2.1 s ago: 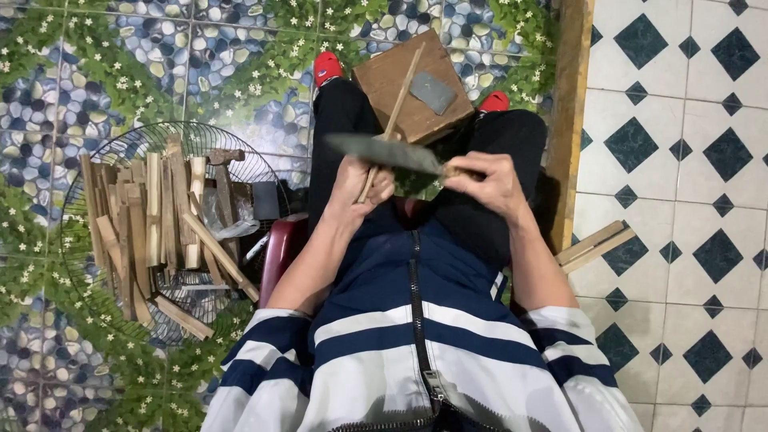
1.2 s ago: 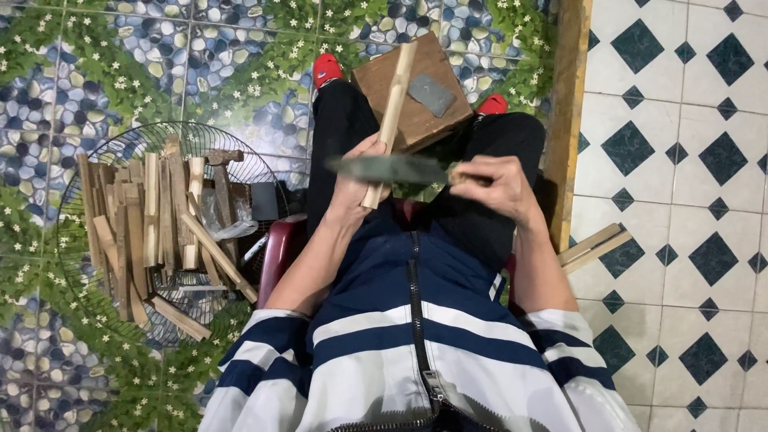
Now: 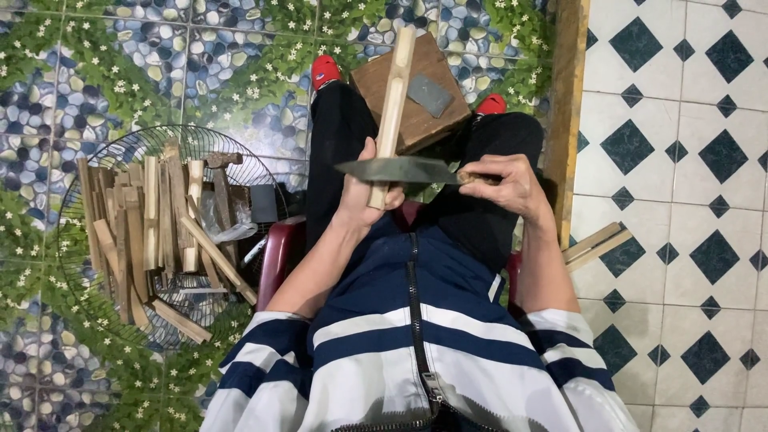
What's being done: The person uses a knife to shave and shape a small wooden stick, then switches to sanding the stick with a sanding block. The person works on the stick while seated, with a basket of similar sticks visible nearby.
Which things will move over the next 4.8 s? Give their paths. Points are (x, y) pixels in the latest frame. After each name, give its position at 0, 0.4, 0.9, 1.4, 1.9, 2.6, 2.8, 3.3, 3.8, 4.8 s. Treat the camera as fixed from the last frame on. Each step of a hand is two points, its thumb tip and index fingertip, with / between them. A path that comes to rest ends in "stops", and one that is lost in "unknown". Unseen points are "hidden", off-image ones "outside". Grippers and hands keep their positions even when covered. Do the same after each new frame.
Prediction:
flat bamboo stick: (391, 118) (410, 140) (414, 129) (420, 135) (419, 140) (418, 135) (420, 136) (415, 131) (418, 144) (410, 96)
large steel knife: (418, 172) (469, 79) (407, 180) (449, 111) (481, 79) (450, 116) (462, 103) (417, 168) (482, 97) (412, 139)
left hand: (371, 142)/(392, 162) (393, 147)/(409, 168) (409, 182)/(408, 144) (409, 199)/(418, 149) (410, 200)/(419, 149) (411, 196)/(418, 150) (408, 196)/(417, 153) (405, 191)/(411, 154) (408, 196)/(418, 153) (392, 167)/(399, 144)
right hand: (460, 191)/(461, 178) (486, 130)/(497, 125) (454, 196)/(456, 184) (478, 153)/(490, 141) (498, 133)/(508, 126) (478, 156)/(487, 145) (481, 147)/(490, 138) (460, 188)/(464, 175) (498, 147)/(506, 140) (458, 167)/(465, 153)

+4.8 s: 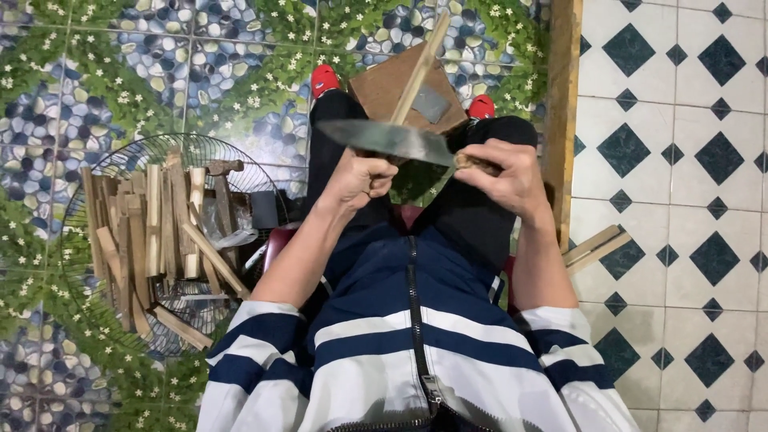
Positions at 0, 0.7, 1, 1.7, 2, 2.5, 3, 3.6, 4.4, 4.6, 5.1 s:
flat bamboo stick: (406, 102) (400, 101) (407, 104) (406, 105) (403, 123) (405, 111) (401, 113) (407, 121) (406, 122) (402, 116) (407, 121)
large steel knife: (408, 144) (419, 125) (411, 135) (407, 153) (484, 70) (418, 141) (431, 128) (491, 67) (485, 68) (446, 119) (468, 80)
right hand: (454, 170)/(460, 157) (461, 164)/(469, 151) (457, 170)/(463, 158) (455, 178)/(459, 163) (497, 127)/(507, 119) (465, 171)/(471, 155) (471, 167)/(481, 154) (507, 127)/(521, 118) (504, 127)/(518, 118) (478, 158)/(488, 143) (485, 137)/(499, 125)

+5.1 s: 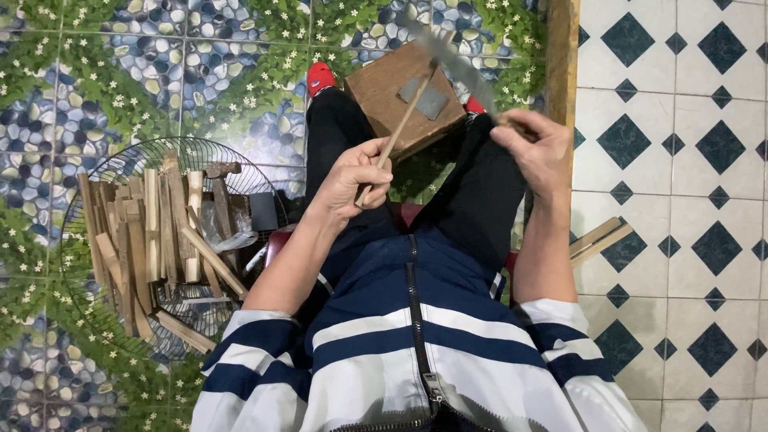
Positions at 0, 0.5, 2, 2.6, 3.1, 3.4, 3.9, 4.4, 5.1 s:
flat bamboo stick: (404, 118) (399, 114) (400, 114) (401, 117) (400, 125) (398, 122) (402, 136) stops
large steel knife: (466, 74) (410, 157) (413, 151) (427, 129) (471, 68) (412, 137) (465, 86) (429, 123) (425, 133)
left hand: (392, 180)/(401, 146) (386, 171)/(402, 139) (379, 172)/(388, 159) (388, 175)/(397, 145) (395, 178)/(392, 153) (392, 176)/(391, 158) (392, 181)/(394, 165) stops
right hand: (484, 132)/(498, 119) (458, 176)/(465, 162) (459, 175)/(465, 161) (470, 165)/(477, 148) (490, 126)/(504, 112) (450, 168)/(456, 155) (480, 140)/(489, 131) (456, 162)/(462, 149) (448, 166)/(453, 153)

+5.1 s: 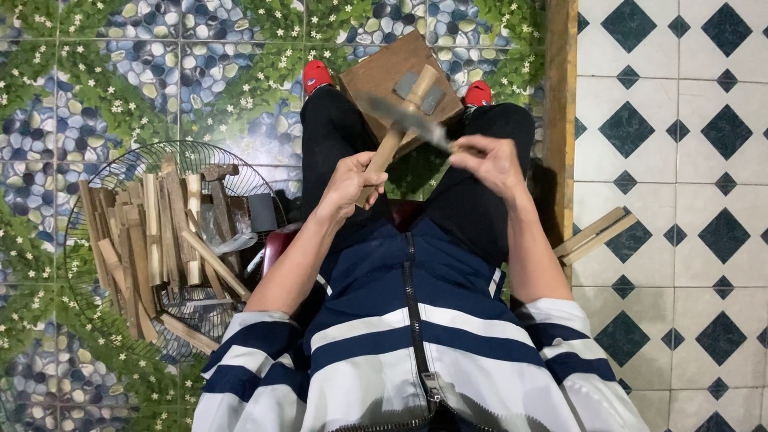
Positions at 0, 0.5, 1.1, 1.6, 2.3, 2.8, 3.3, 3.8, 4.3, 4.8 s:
flat bamboo stick: (396, 134) (392, 132) (386, 149) (381, 164) (414, 150) (396, 139) (395, 141) (391, 138) (387, 135) (394, 142)
large steel knife: (422, 127) (396, 155) (372, 153) (421, 122) (426, 102) (397, 136) (445, 93) (407, 146) (399, 151) (449, 92)
left hand: (387, 175)/(389, 163) (382, 176)/(385, 166) (373, 177)/(366, 185) (397, 167)/(341, 126) (425, 192)/(410, 151) (394, 178)/(390, 151) (387, 180)/(390, 163) (382, 174)/(386, 162) (379, 171)/(382, 164) (385, 177)/(386, 163)
right hand: (447, 161)/(452, 147) (436, 177)/(438, 163) (413, 185)/(417, 165) (412, 176)/(418, 170) (409, 167)/(423, 148) (435, 170)/(433, 154) (465, 142)/(468, 131) (449, 175)/(448, 162) (443, 180)/(439, 163) (466, 141)/(470, 131)

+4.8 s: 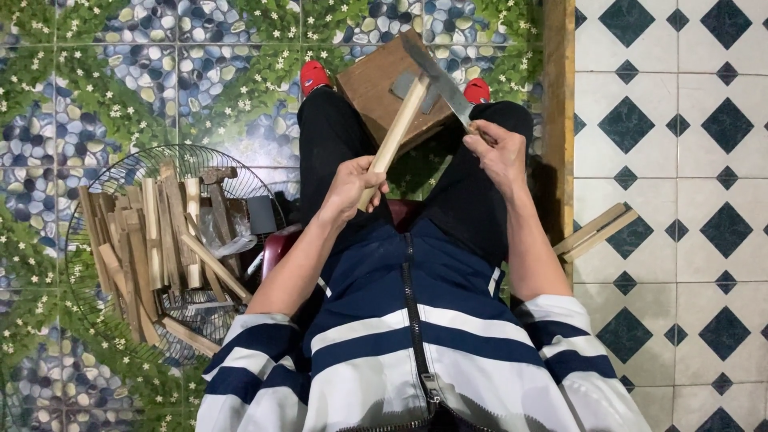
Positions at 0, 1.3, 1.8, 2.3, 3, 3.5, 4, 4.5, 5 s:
large steel knife: (448, 90) (444, 95) (396, 152) (395, 148) (410, 130) (446, 90) (400, 142) (386, 163) (427, 110)
right hand: (466, 139)/(469, 129) (466, 140)/(470, 126) (436, 177)/(433, 163) (438, 177)/(436, 162) (443, 166)/(443, 150) (464, 140)/(469, 126) (438, 172)/(438, 160) (430, 188)/(424, 168) (452, 155)/(456, 138)

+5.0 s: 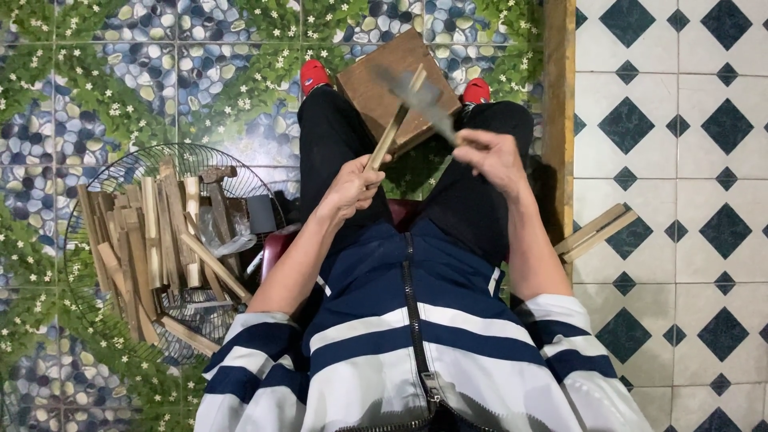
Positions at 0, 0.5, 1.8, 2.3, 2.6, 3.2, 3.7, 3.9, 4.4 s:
large steel knife: (428, 109) (444, 91) (444, 90) (409, 127) (430, 105) (454, 86) (426, 112) (446, 93) (452, 88)
left hand: (382, 176)/(388, 162) (386, 177)/(391, 165) (384, 171)/(389, 165) (379, 166)/(388, 161) (375, 158)/(386, 156) (377, 160)/(388, 158) (383, 172)/(382, 159) stops
right hand: (453, 154)/(457, 138) (464, 142)/(470, 128) (464, 141)/(472, 127) (445, 166)/(446, 150) (452, 151)/(456, 134) (469, 139)/(474, 125) (451, 153)/(456, 137) (467, 143)/(472, 128) (467, 138)/(473, 126)

